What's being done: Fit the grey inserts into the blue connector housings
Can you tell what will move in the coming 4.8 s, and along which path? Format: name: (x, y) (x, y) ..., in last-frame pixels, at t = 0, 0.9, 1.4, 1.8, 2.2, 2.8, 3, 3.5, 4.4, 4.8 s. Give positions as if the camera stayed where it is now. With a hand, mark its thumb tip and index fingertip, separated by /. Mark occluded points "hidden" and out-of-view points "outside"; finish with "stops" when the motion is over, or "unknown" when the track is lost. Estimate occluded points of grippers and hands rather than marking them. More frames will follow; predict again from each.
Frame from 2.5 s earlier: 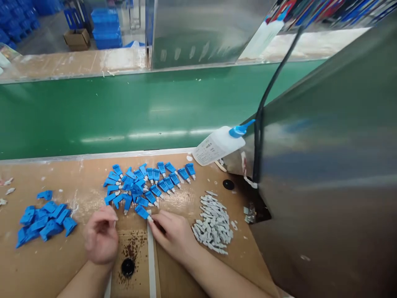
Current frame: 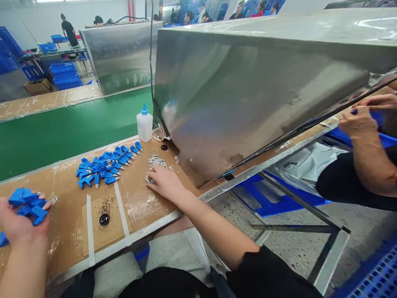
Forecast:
handful of blue connector housings: (28, 205) (73, 185) (79, 187) (81, 188) (84, 188) (82, 188) (83, 188) (84, 188) (90, 199) (94, 198)
blue connector housing: hidden hidden hidden hidden hidden hidden hidden (81, 181) (94, 196) (98, 195)
small grey insert: hidden (102, 200) (105, 218) (104, 222) (104, 189) (99, 208) (103, 218) (102, 197) (105, 185) (107, 188)
left hand: (16, 197)/(36, 191) (63, 172)/(71, 169) (70, 172)/(83, 176) (76, 172)/(86, 178) (86, 175)/(92, 181) (84, 175)/(90, 182) (84, 175)/(90, 182) (86, 179)/(92, 183) (102, 197)/(97, 190) (104, 197)/(100, 190)
right hand: (148, 185)/(151, 181) (107, 201)/(104, 201) (111, 218)/(108, 221) (109, 221)/(108, 222) (107, 186)/(108, 189) (105, 208)/(103, 208) (108, 217)/(106, 220) (105, 197)/(107, 195) (107, 182)/(109, 183) (106, 184)/(108, 186)

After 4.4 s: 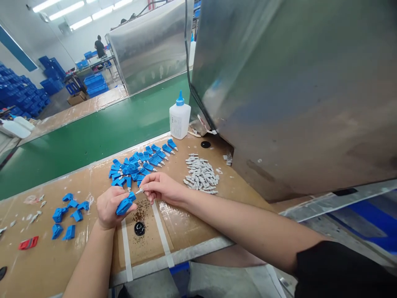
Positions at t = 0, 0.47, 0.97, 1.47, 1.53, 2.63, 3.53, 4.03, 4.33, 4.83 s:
handful of blue connector housings: (123, 208) (126, 207) (126, 211) (111, 189) (111, 190) (101, 193) (111, 192) (113, 196) (114, 194) (117, 193)
blue connector housing: (127, 203) (130, 203) (131, 205) (124, 209) (125, 209) (143, 189) (171, 168) stops
small grey insert: (139, 192) (140, 195) (141, 199) (134, 206) (134, 205) (149, 187) (174, 171) stops
small grey insert: hidden hidden hidden hidden hidden hidden (178, 184) (132, 208) (141, 212) (139, 233)
left hand: (135, 204)/(129, 196) (138, 204)/(133, 196) (138, 209)/(132, 203) (96, 180)/(110, 181) (96, 181)/(110, 182) (84, 182)/(98, 182) (106, 178)/(109, 173) (107, 177)/(116, 178) (103, 177)/(117, 184) (106, 175)/(119, 185)
right hand: (140, 188)/(142, 189) (140, 191)/(141, 192) (140, 199)/(145, 207) (136, 208)/(141, 208) (136, 209)/(141, 208) (156, 193)/(156, 191) (176, 185)/(180, 185) (129, 211)/(134, 204) (138, 214)/(144, 207) (144, 235)/(141, 236)

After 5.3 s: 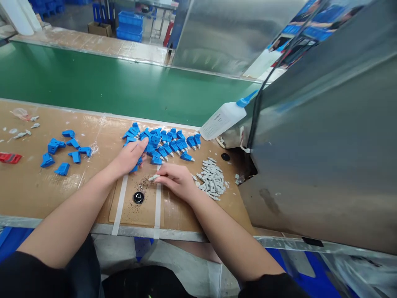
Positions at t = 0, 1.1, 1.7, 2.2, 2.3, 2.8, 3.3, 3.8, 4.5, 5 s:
handful of blue connector housings: (139, 156) (139, 167) (130, 151) (132, 153) (133, 153) (133, 153) (136, 155) (138, 164) (142, 161) (121, 145)
small grey insert: (153, 178) (154, 159) hidden hidden hidden hidden hidden hidden hidden hidden
small grey insert: hidden hidden hidden (185, 174) (167, 188) (139, 200) (162, 159) (156, 161) (153, 159) hidden
blue connector housing: hidden hidden hidden hidden hidden hidden (138, 156) (145, 158) (148, 158) (181, 133)
left hand: (150, 139)/(144, 156) (157, 151)/(144, 166) (144, 140)/(136, 133) (137, 127)/(139, 141) (142, 132)/(139, 142) (149, 142)/(144, 138) (150, 141)/(147, 148) (152, 144)/(141, 164) (152, 154)/(145, 166) (116, 125)/(122, 125)
right hand: (154, 181)/(154, 181) (158, 164)/(156, 167) (177, 143)/(179, 150) (184, 177)/(184, 176) (167, 189)/(166, 186) (145, 204)/(140, 200) (165, 158)/(167, 167) (161, 164)/(157, 165) (156, 163)/(154, 166) (183, 128)/(184, 127)

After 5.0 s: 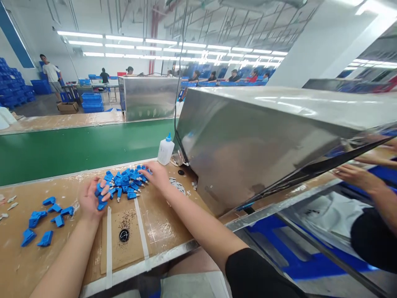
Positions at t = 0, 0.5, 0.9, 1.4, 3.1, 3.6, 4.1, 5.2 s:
white glue bottle with blue nozzle: (166, 151) (164, 151) (154, 218) (148, 221) (170, 152) stops
handful of blue connector housings: (101, 195) (100, 195) (99, 196) (99, 196) (111, 187) (111, 183) (111, 179) (119, 190)
small grey insert: hidden hidden hidden hidden hidden hidden (129, 209) (128, 235)
left hand: (95, 181)/(99, 179) (103, 185)/(97, 182) (103, 187)/(98, 183) (102, 187)/(97, 183) (117, 187)/(112, 182) unknown
right hand: (144, 167)/(145, 166) (153, 153)/(162, 145) (161, 221)/(148, 211) (153, 217)/(144, 216) (167, 176)/(168, 174) (168, 172)/(175, 175) (129, 209)/(126, 209) (134, 233)/(129, 239)

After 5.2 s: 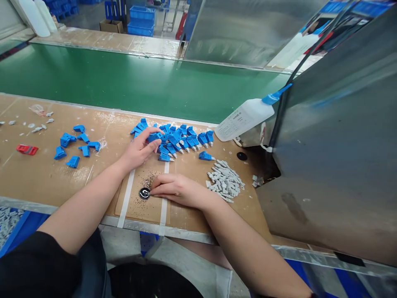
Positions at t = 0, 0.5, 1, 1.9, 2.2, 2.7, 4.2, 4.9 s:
small grey insert: (149, 194) (174, 153) (167, 156) hidden hidden hidden hidden hidden
blue connector housing: (152, 139) (160, 152) (158, 155) hidden hidden hidden hidden hidden
blue connector housing: hidden hidden hidden (141, 133) (107, 120) (103, 126) (162, 157) (162, 155)
left hand: (161, 141)/(163, 133) (162, 157)/(162, 151) (162, 162)/(163, 157) (150, 134)/(144, 124) (102, 107)/(104, 104) (94, 113)/(95, 113) (163, 161)/(164, 154) (158, 159)/(160, 155)
right hand: (156, 196)/(149, 197) (178, 153)/(178, 158) (169, 159)/(165, 159) (225, 153)/(218, 152) (213, 174)/(217, 173) (209, 168)/(202, 158) (186, 153)/(183, 166) (170, 161)/(168, 170)

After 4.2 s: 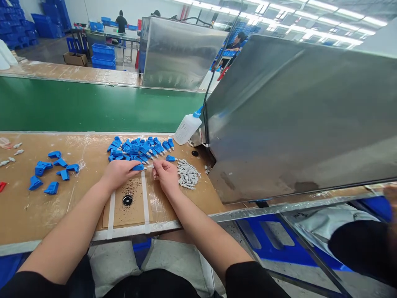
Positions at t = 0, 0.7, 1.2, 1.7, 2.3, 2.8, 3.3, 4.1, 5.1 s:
blue connector housing: (138, 167) (138, 166) (137, 168) (127, 142) hidden hidden hidden hidden hidden
handful of blue connector housings: (47, 182) (47, 182) (47, 182) (47, 182) (62, 179) (75, 176) (107, 166) (131, 173) (115, 166)
small grey insert: hidden hidden hidden (180, 179) (153, 176) (130, 198) (130, 200) (140, 170) (132, 193)
left hand: (139, 171)/(140, 165) (135, 170)/(137, 166) (137, 172)/(138, 167) (130, 146)/(125, 135) (69, 184)/(60, 182) (83, 181)/(79, 177) (101, 151)/(107, 160) (128, 170)/(128, 176) (109, 160)/(117, 166)
right hand: (153, 160)/(154, 171) (144, 169)/(144, 177) (144, 171)/(146, 179) (178, 180)/(176, 181) (156, 178)/(151, 178) (133, 200)/(132, 195) (131, 205)/(133, 202) (142, 165)/(143, 170) (134, 192)/(135, 192)

